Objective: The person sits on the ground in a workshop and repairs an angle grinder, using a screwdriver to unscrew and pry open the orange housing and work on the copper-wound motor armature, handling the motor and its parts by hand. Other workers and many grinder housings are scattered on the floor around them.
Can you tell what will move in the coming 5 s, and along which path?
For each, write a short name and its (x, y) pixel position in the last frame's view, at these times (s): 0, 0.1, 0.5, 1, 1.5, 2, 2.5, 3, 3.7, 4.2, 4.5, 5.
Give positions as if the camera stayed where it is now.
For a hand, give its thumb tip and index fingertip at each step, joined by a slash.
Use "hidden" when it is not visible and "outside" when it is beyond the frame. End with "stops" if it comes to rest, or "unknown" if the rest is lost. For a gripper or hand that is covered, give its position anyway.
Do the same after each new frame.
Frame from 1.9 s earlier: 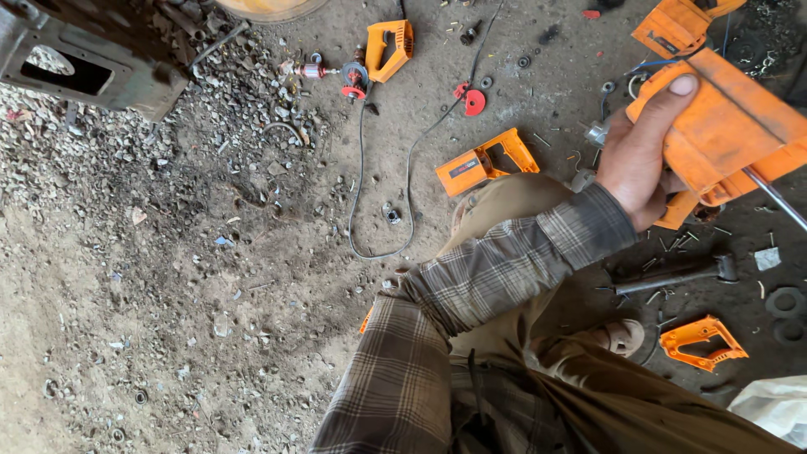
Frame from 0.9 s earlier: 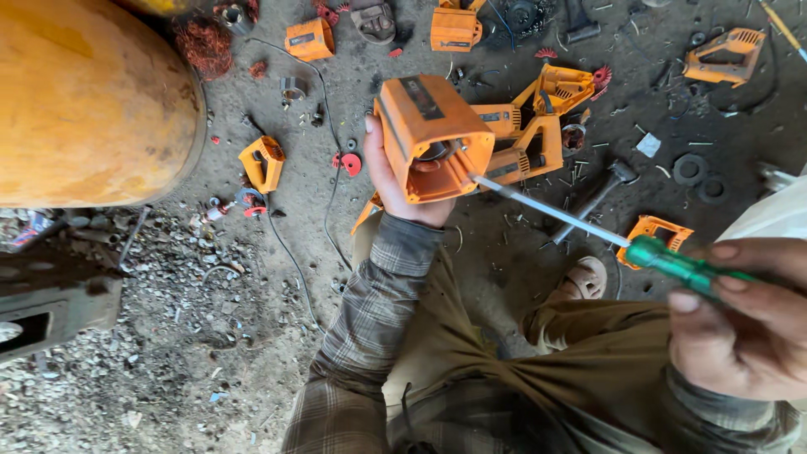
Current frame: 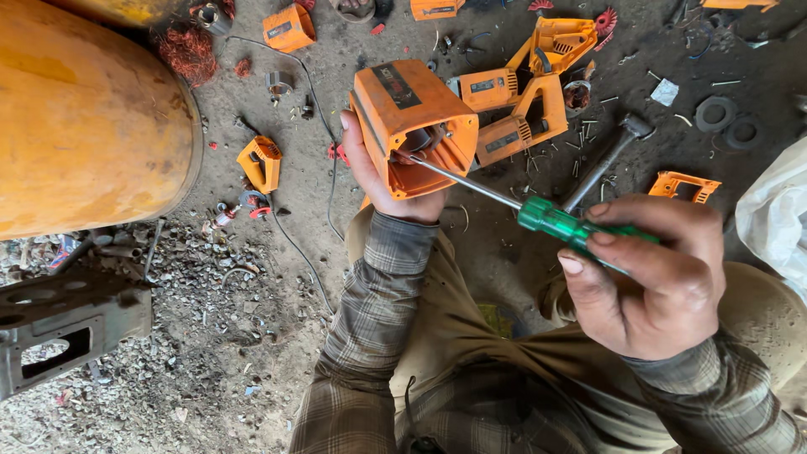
orange grinder motor housing: (412, 127) (412, 127) (404, 126) (492, 125) (456, 113) (374, 124) (399, 123) (393, 105) (390, 112) (400, 117) (396, 115) (405, 120)
green-handled screwdriver: (530, 211) (530, 208) (532, 212) (577, 174) (559, 121) (516, 179) (531, 175) (517, 149) (511, 170) (518, 181) (519, 166) (541, 170)
copper-wound motor stator with blue wire: (419, 140) (419, 140) (425, 133) (493, 122) (462, 110) hidden hidden hidden hidden hidden hidden hidden
left hand: (339, 123)/(380, 81) (338, 124)/(378, 81) (337, 129)/(368, 78) (425, 108)/(484, 78) (394, 104)/(442, 78) (329, 127)/(341, 86) (370, 117)/(353, 95) (361, 95)/(350, 79) (363, 102)/(348, 82) (376, 104)/(357, 92) (376, 102)/(352, 93) (389, 107)/(359, 100)
right hand: (563, 257)/(611, 240) (565, 253)/(623, 233) (571, 272)/(625, 244) (760, 368)/(610, 293) (583, 171)/(581, 171) (539, 202)/(533, 186) (557, 168)/(533, 177) (524, 170)/(541, 149) (512, 194)/(530, 163) (531, 182)/(520, 197) (516, 184)/(537, 166) (550, 181)/(540, 176)

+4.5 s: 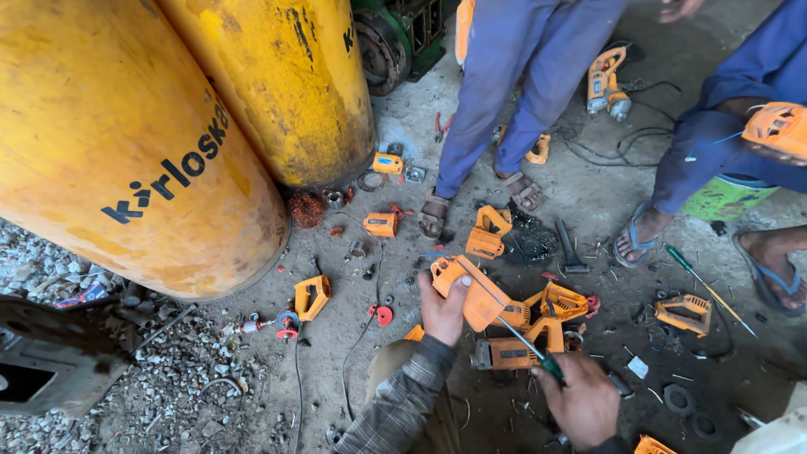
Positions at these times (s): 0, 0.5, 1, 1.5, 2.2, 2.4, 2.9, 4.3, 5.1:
green-handled screwdriver: (541, 358) (554, 371) (554, 366) (566, 346) (566, 343) (574, 344) (575, 342) (579, 348) (588, 349)
left hand: (463, 278)/(446, 269) (475, 283)/(452, 274) (475, 282)/(450, 278) (455, 275)/(446, 278) (454, 276)/(448, 279) (457, 278)/(450, 281) (456, 278)/(452, 283) (460, 279)/(458, 285) (461, 278)/(461, 281)
right hand: (538, 371)/(553, 364) (561, 380)/(551, 378) (545, 378)/(570, 368) (589, 362)/(595, 362) (591, 368)/(612, 363) (618, 356)/(621, 364) (610, 367)/(623, 365) (601, 385)/(625, 371) (625, 374)/(629, 370)

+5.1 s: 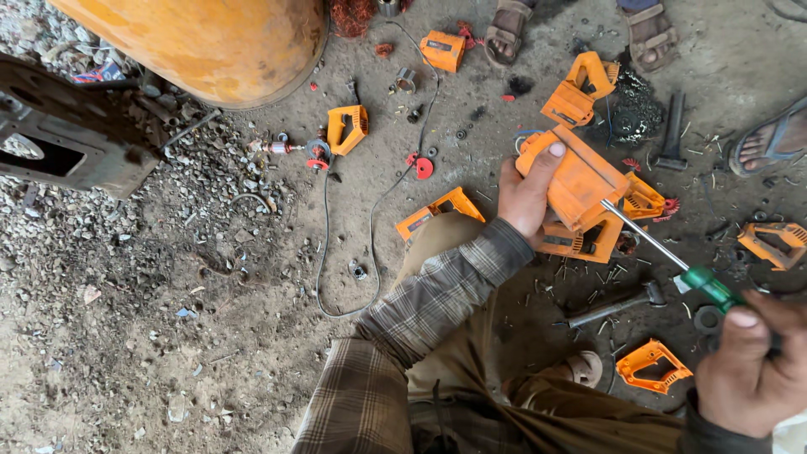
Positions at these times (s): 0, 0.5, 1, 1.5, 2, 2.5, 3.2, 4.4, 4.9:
orange grinder motor housing: (576, 175) (574, 175) (576, 177) (574, 178) (575, 178) (577, 178) (575, 179) (627, 222) (628, 226)
green-handled screwdriver: (691, 272) (688, 273) (689, 277) (686, 278) (687, 279) (695, 283) (701, 280) (589, 336) (587, 331)
left hand: (555, 146)/(546, 148) (553, 148)/(541, 153) (555, 147)/(546, 150) (555, 149)/(546, 155) (554, 149)/(543, 156) (557, 149)/(545, 151) (558, 150)/(546, 149) (639, 246)/(608, 179) (636, 232)/(615, 183)
right hand: (730, 314)/(738, 311) (720, 318)/(732, 315) (694, 315)/(744, 314) (714, 326)/(730, 324) (710, 327)/(726, 328) (713, 334)/(768, 317) (733, 331)/(779, 306) (664, 288)/(643, 283) (658, 303)/(638, 278)

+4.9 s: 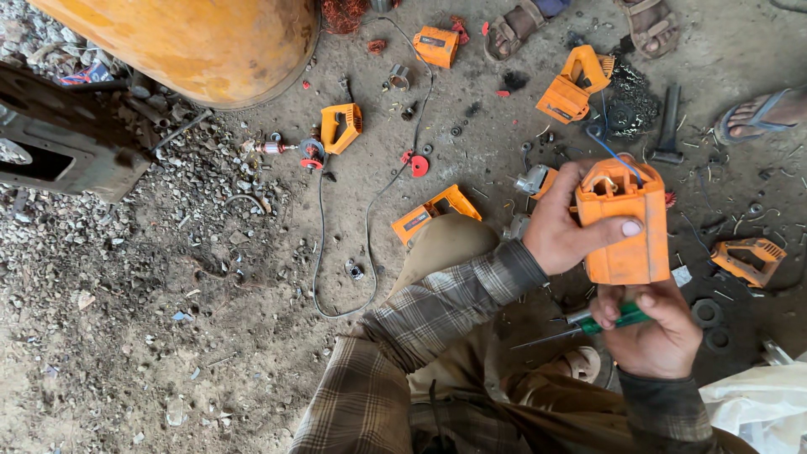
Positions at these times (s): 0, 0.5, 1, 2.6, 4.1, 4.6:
orange grinder motor housing: (623, 221) (625, 225) (624, 224) (550, 263) (641, 272) (641, 272)
green-handled screwdriver: (584, 327) (586, 324) (603, 325) hidden hidden (692, 359)
copper-wound motor stator with blue wire: hidden hidden hidden hidden (656, 301) (663, 321)
left hand: (631, 227)/(610, 178) (633, 240)/(616, 179) (637, 238)/(618, 178) (564, 290)/(549, 238) (636, 330)/(673, 267) (637, 340)/(701, 284)
right hand: (654, 298)/(634, 273) (624, 291)/(617, 276) (603, 288)/(605, 275) outside (687, 323)/(690, 309) (764, 349)/(732, 330)

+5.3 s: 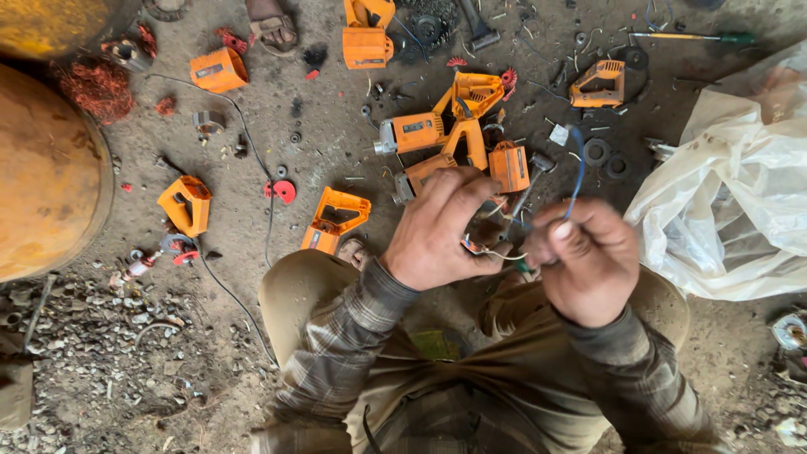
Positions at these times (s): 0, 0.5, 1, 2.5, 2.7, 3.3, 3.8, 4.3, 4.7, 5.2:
green-handled screwdriver: (523, 262) (543, 262) (701, 245) (543, 253) (536, 254) (526, 259) outside (592, 215) (543, 201) (543, 196)
copper-wound motor stator with blue wire: (485, 230) (482, 247) (459, 223) (493, 287) (491, 287) (492, 292) (455, 323) (485, 222) (495, 227) (497, 229)
left hand: (498, 250)/(493, 181) (496, 272)/(484, 201) (482, 257)/(456, 173) (509, 270)/(517, 272) (514, 266)/(513, 262) (523, 273)/(508, 272) (492, 312)/(482, 301) (475, 168)/(497, 172) (479, 172)/(496, 178) (475, 175)/(499, 180)
right hand: (566, 230)/(546, 223) (574, 200)/(566, 195) (794, 200)/(787, 212) (546, 196)/(535, 191) (537, 200)/(524, 196) (533, 214)/(525, 204) outside (661, 213)/(676, 203) (620, 210)/(627, 194) (617, 210)/(623, 192)

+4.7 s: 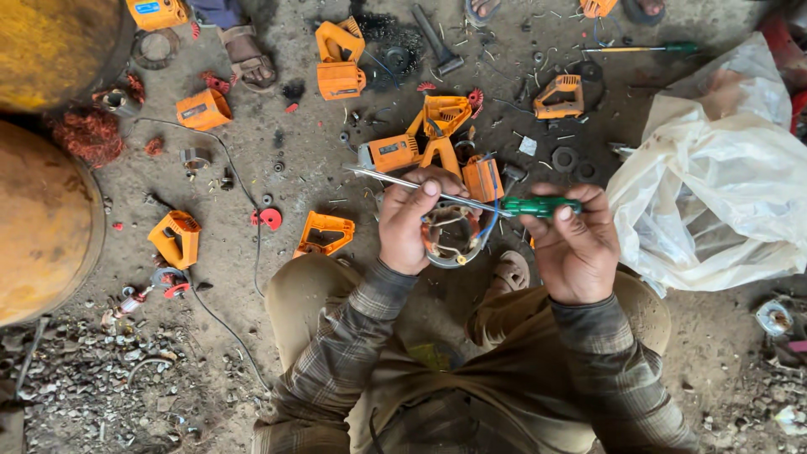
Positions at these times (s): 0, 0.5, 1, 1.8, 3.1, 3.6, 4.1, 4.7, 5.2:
green-handled screwdriver: (494, 208) (492, 203) (486, 205) (627, 168) (500, 257) (506, 273) (491, 275) (495, 273) (472, 276)
copper-wound motor stator with blue wire: (451, 235) (450, 236) (462, 241) (452, 226) (345, 222) (333, 236) (341, 232) (334, 236) (350, 226)
left hand: (431, 186)/(449, 190) (424, 188)/(449, 191) (456, 196)/(475, 199) (420, 163)/(456, 174) (313, 214)/(349, 163) (301, 230)/(335, 171) (300, 224)/(327, 175) (296, 219)/(325, 167) (332, 218)/(335, 169)
right hand: (565, 211)/(570, 195) (563, 211)/(567, 195) (544, 220)/(544, 203) (672, 189)/(679, 193) (538, 295)/(540, 268) (543, 301)/(553, 282) (516, 304)/(525, 288) (528, 293)/(539, 283) (496, 302)/(508, 292)

